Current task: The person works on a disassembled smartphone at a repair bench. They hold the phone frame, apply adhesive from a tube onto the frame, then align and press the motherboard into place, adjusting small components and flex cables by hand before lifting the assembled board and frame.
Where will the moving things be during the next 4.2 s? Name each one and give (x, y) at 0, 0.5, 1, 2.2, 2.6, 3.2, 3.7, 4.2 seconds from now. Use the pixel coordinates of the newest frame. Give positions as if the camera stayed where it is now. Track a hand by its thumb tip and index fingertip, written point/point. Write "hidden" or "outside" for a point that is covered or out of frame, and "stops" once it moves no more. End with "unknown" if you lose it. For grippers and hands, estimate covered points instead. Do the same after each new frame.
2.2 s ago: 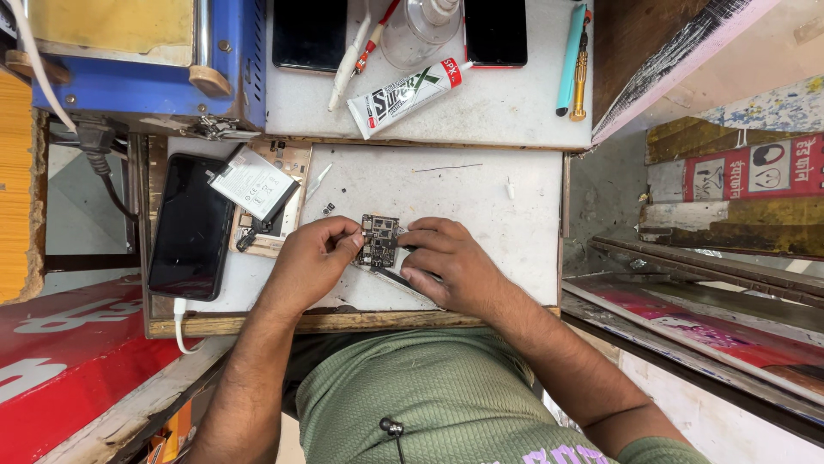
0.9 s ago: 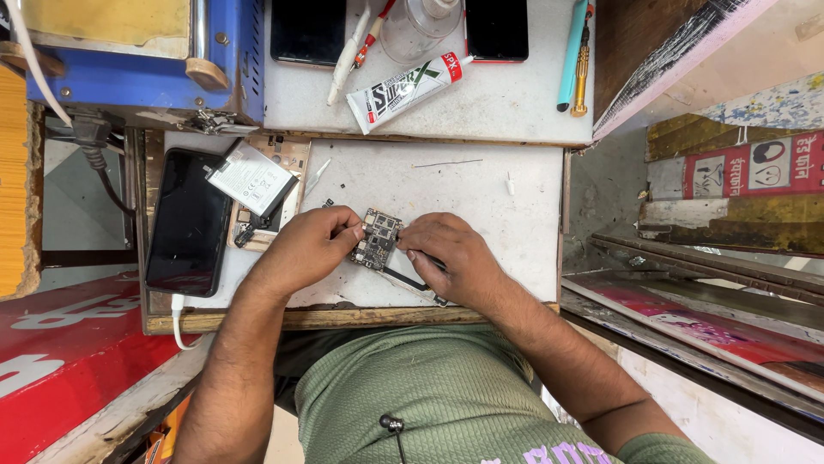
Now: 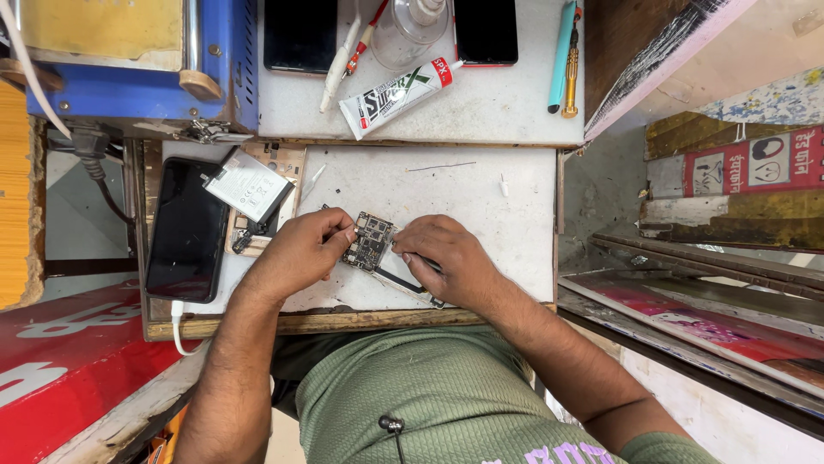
left hand: (355, 233)/(353, 244) (360, 236)/(357, 241) (358, 238)/(357, 237) (389, 263)/(371, 236) (376, 257)/(361, 223) (394, 238)/(388, 189) (399, 237)/(393, 224) (386, 241)/(389, 222)
right hand: (409, 259)/(399, 250) (409, 257)/(398, 249) (409, 259)/(397, 250) (417, 248)/(408, 225) (401, 271)/(394, 233) (421, 237)/(410, 229) (415, 235)/(416, 232) (415, 237)/(415, 235)

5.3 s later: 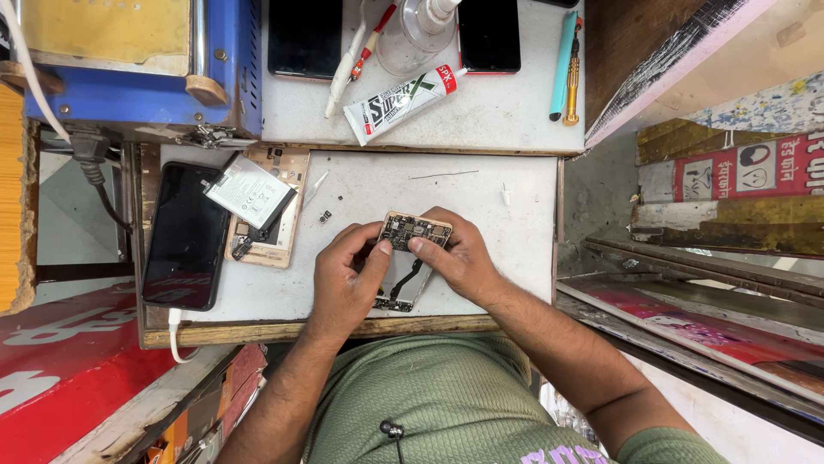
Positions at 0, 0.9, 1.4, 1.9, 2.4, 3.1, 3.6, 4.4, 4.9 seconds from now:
gold phone frame with motherboard: (407, 263) (418, 270) (418, 271) (421, 273) (416, 274) stops
left hand: (388, 246)/(392, 228) (391, 253)/(399, 242) (392, 254)/(401, 244) (395, 257)/(400, 248) (387, 260)/(392, 249) (385, 257)/(387, 235) (384, 262)/(387, 234) (382, 241)/(381, 228) (384, 246)/(387, 229)
right hand: (415, 244)/(415, 241) (434, 231)/(429, 226) (434, 233)/(431, 230) (433, 235)/(433, 232) (431, 239)/(430, 238) (428, 232)/(425, 230) stops

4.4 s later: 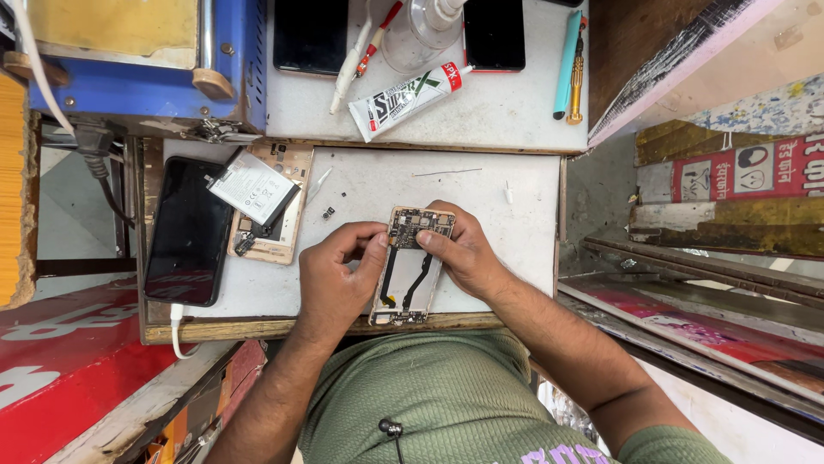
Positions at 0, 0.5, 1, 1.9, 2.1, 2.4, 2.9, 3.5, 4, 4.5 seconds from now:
left hand: (384, 239)/(383, 226) (386, 244)/(389, 227) (393, 247)/(395, 227) (384, 259)/(385, 248) (385, 259)/(385, 246) (381, 264)/(377, 254) (383, 258)/(381, 248) (386, 256)/(387, 240) (388, 257)/(388, 229) (389, 251)/(393, 224)

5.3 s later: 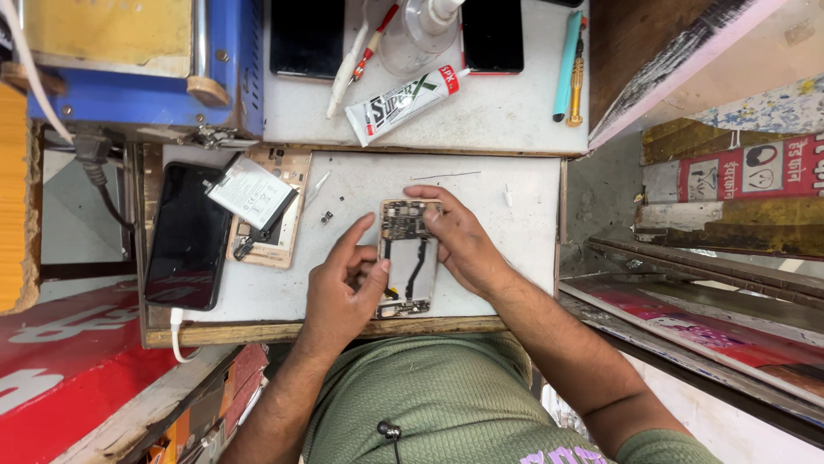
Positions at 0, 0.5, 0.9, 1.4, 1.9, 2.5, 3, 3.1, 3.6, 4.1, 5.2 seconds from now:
gold phone frame with motherboard: (408, 259) (396, 247) stops
thin black antenna cable: (445, 175) (445, 175) (445, 175) (445, 175) (445, 175) (445, 175) (445, 175) (445, 175) (445, 175) (441, 176) (404, 245)
left hand: (385, 266)/(369, 218) (363, 246)/(354, 215) (311, 234)/(301, 217) (376, 218)/(373, 205) (373, 225)/(384, 200) (375, 231)/(389, 207) (380, 229)/(397, 199) (379, 230)/(396, 199) (380, 224)/(395, 197) (353, 214)/(360, 189) (386, 235)/(382, 217)
right hand: (429, 214)/(413, 196) (474, 187)/(468, 176) (456, 213)/(443, 206) (444, 224)/(427, 213) (411, 243)/(403, 201) (409, 242)/(404, 201) (418, 237)/(414, 190) (422, 234)/(415, 188) (459, 206)/(451, 184) (450, 180)/(444, 163) (421, 260)/(435, 253)

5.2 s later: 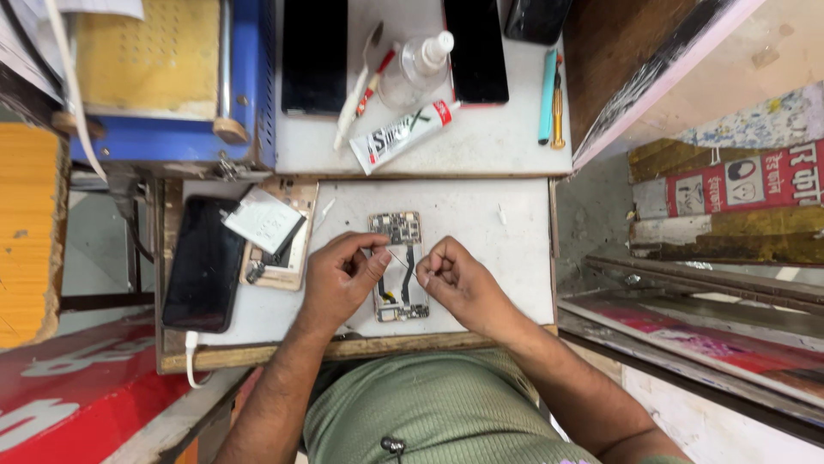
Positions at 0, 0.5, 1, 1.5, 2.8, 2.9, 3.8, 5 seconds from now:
thin black antenna cable: (407, 263) (417, 275) (419, 275) (434, 265) (430, 269) (430, 269) (429, 271) (360, 283)
left hand: (388, 257)/(384, 240) (394, 259)/(391, 256) (404, 253)/(401, 249) (397, 266)/(407, 246) (395, 245)/(396, 228) (399, 243)/(398, 230) (416, 238)/(414, 230) (351, 298)/(347, 290)
right hand: (423, 279)/(436, 272) (425, 271)/(419, 253) (416, 268)/(427, 258) (434, 255)/(447, 250) (428, 257)/(442, 251) (427, 257)/(442, 249) (431, 260)/(438, 248) (422, 278)/(364, 245)

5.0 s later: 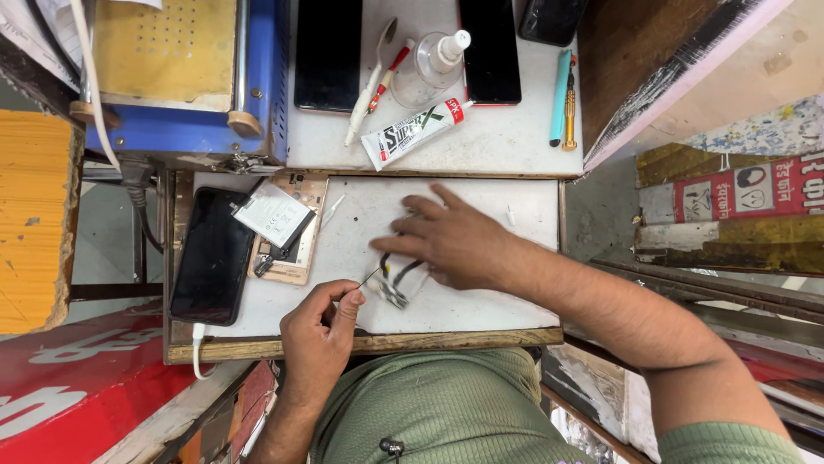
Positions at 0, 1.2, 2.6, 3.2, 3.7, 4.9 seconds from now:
gold phone frame with motherboard: (407, 268) (414, 251) stops
thin black antenna cable: (366, 280) (422, 294) (430, 277) (428, 278) (415, 281) (413, 279)
left hand: (357, 294)/(353, 286) (407, 307)/(406, 295) (412, 288)/(408, 279) (415, 289)/(411, 280) (358, 270)/(358, 261) (374, 291)/(371, 277)
right hand: (427, 277)/(371, 243) (449, 288)/(454, 261) (469, 262)/(466, 241) (450, 276)/(448, 260) (453, 275)/(451, 267) (452, 276)/(453, 266)

